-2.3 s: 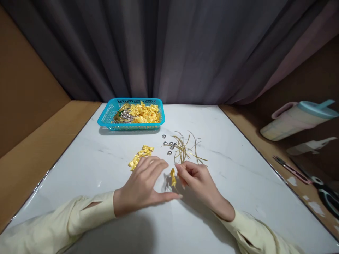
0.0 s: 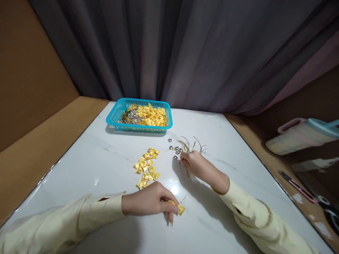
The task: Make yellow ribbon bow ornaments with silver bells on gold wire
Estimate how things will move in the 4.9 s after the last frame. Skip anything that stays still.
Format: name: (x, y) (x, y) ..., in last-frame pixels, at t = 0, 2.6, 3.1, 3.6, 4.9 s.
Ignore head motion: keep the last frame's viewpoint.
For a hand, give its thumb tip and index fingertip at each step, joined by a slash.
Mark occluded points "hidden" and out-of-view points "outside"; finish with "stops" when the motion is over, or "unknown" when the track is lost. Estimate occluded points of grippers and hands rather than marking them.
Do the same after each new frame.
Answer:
yellow ribbon bow: (178, 207) (182, 163) (182, 166) (181, 165) (179, 168)
silver bell: (175, 157) (184, 203) (178, 204) (180, 205) (171, 194)
needle with thread: (180, 158) (236, 234) (187, 178) (187, 176) (178, 169)
left hand: (183, 210)/(183, 218) (178, 161)/(180, 165) (178, 163)/(175, 179) (177, 163)/(175, 176) (170, 174)/(178, 178)
right hand: (190, 162)/(187, 167) (234, 225)/(236, 239) (194, 182)/(190, 197) (192, 182)/(193, 200) (184, 175)/(179, 186)

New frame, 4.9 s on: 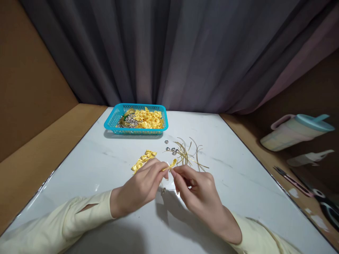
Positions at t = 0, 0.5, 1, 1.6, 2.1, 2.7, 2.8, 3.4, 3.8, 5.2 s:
yellow ribbon bow: (171, 166) (171, 166) (174, 177) (186, 204) (189, 208) (186, 197) (185, 195) (172, 171) (173, 167) (164, 195)
silver bell: (164, 190) (161, 183) (168, 193) (178, 210) (185, 211) (185, 202) (184, 200) (175, 175) (172, 172) hidden
needle with thread: (169, 167) (169, 160) (173, 150) (177, 141) (188, 122) hidden hidden hidden hidden hidden
left hand: (163, 172)/(170, 175) (162, 169)/(170, 173) (164, 178)/(174, 178) (171, 197)/(184, 202) (175, 198)/(185, 203) (174, 194)/(182, 198) (174, 191)/(179, 196) (168, 174)/(170, 174) (166, 170)/(170, 171) (166, 185)/(165, 189)
right hand: (175, 172)/(171, 182) (176, 170)/(172, 175) (166, 165)/(168, 183) (174, 130)/(186, 142) (188, 111)/(182, 112) (192, 113)/(190, 114) (193, 114)/(191, 114) (180, 176)/(188, 196) (174, 169)/(177, 186) (180, 170)/(182, 167)

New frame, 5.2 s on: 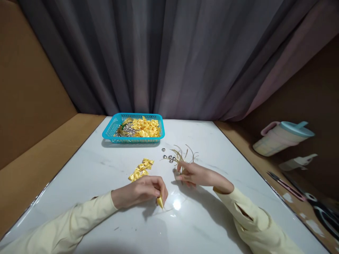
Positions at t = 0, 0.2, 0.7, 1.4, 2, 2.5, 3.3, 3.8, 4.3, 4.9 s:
gold wire strand: hidden hidden (179, 159) (169, 154) (167, 164) (171, 168) (169, 160) (171, 163) (168, 185) (170, 185)
left hand: (162, 193)/(161, 197) (158, 197)/(153, 201) (164, 175)/(169, 184) (168, 157)/(170, 165) (163, 155)/(162, 163) (166, 163)/(160, 174) (159, 152)/(157, 157) (159, 155)/(157, 161) (166, 179)/(160, 186) (169, 188)/(168, 194)
right hand: (176, 177)/(178, 175) (181, 161)/(183, 166) (176, 156)/(179, 158) (175, 147)/(172, 145) (172, 156)/(169, 157) (175, 154)/(172, 153) (183, 148)/(176, 147) (183, 151)/(182, 155) (170, 183)/(169, 185) (169, 182)/(173, 188)

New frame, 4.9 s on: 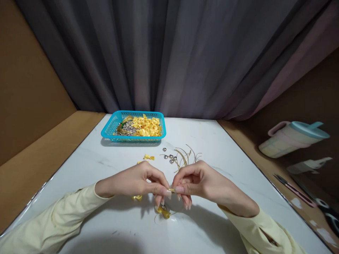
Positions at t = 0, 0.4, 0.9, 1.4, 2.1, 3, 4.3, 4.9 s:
yellow ribbon bow: (163, 212) (163, 212) (163, 212) (163, 212) (164, 214) (173, 189) (181, 186) (180, 184)
gold wire strand: (172, 190) (170, 192) (171, 199) (172, 196) (186, 177) (181, 194) (185, 195) (185, 191)
left hand: (170, 194)/(170, 201) (170, 196)/(168, 205) (169, 200)/(171, 210) (172, 197)/(173, 205) (163, 202)/(160, 204) (168, 186)/(176, 189) (179, 186)/(175, 196) (178, 185)/(178, 193)
right hand: (172, 190)/(175, 194) (172, 193)/(173, 199) (176, 201)/(172, 205) (178, 192)/(172, 198) (196, 177)/(194, 187) (185, 190)/(181, 200) (195, 188)/(185, 192) (192, 184)/(188, 190)

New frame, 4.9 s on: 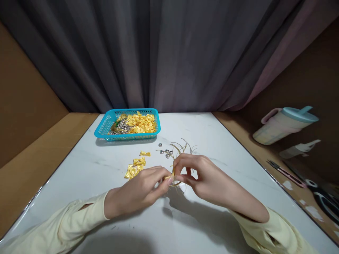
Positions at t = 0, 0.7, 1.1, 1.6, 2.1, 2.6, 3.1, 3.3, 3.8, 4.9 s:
yellow ribbon bow: (171, 177) (170, 174) (170, 172) (171, 172) (168, 165) (164, 164) (161, 164) (161, 168) (160, 162) (152, 172)
gold wire strand: (176, 183) (177, 182) (177, 182) (178, 183) (173, 176) (166, 171) (170, 165) (168, 167) hidden (152, 178)
needle with thread: hidden hidden hidden hidden hidden hidden (205, 139) hidden hidden (220, 168)
left hand: (169, 179)/(170, 186) (169, 175)/(169, 184) (170, 174)/(168, 182) (170, 174)/(169, 182) (165, 168)/(165, 175) (161, 169)/(163, 175) (157, 167)/(157, 175) (159, 171)/(158, 179) (155, 169)/(157, 175) (148, 173)/(145, 184)
right hand: (184, 177)/(178, 182) (180, 174)/(179, 179) (180, 173)/(178, 179) (177, 172)/(179, 177) (174, 173)/(174, 172) (175, 188)/(185, 191) (220, 132)/(216, 125) (251, 124)/(252, 108) (156, 189)/(153, 178) (224, 142)/(224, 142)

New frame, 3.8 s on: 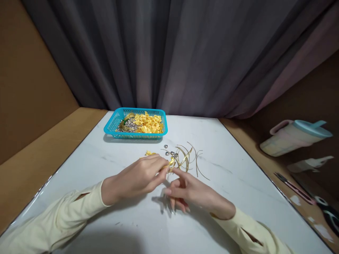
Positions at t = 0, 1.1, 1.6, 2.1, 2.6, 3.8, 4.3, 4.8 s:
yellow ribbon bow: (171, 163) (163, 172) (172, 185) (174, 189) (175, 190) (178, 195) (178, 196) (175, 175)
gold wire strand: hidden (163, 177) (172, 195) (174, 199) (173, 201) (174, 205) (175, 203) (180, 201)
needle with thread: hidden (234, 174) (181, 184) (181, 183) (179, 184) (182, 188) hidden hidden
left hand: (167, 169)/(167, 175) (159, 173)/(155, 183) (168, 189)/(165, 197) (170, 193)/(165, 202) (172, 193)/(167, 201) (172, 199)/(165, 209) (173, 199)/(164, 208) (171, 184)/(167, 191)
right hand: (165, 189)/(160, 178) (240, 149)/(239, 148) (198, 186)/(187, 197) (198, 181)/(185, 189) (198, 184)/(183, 190) (200, 189)/(186, 195) (203, 195)/(184, 198) (175, 171)/(181, 174)

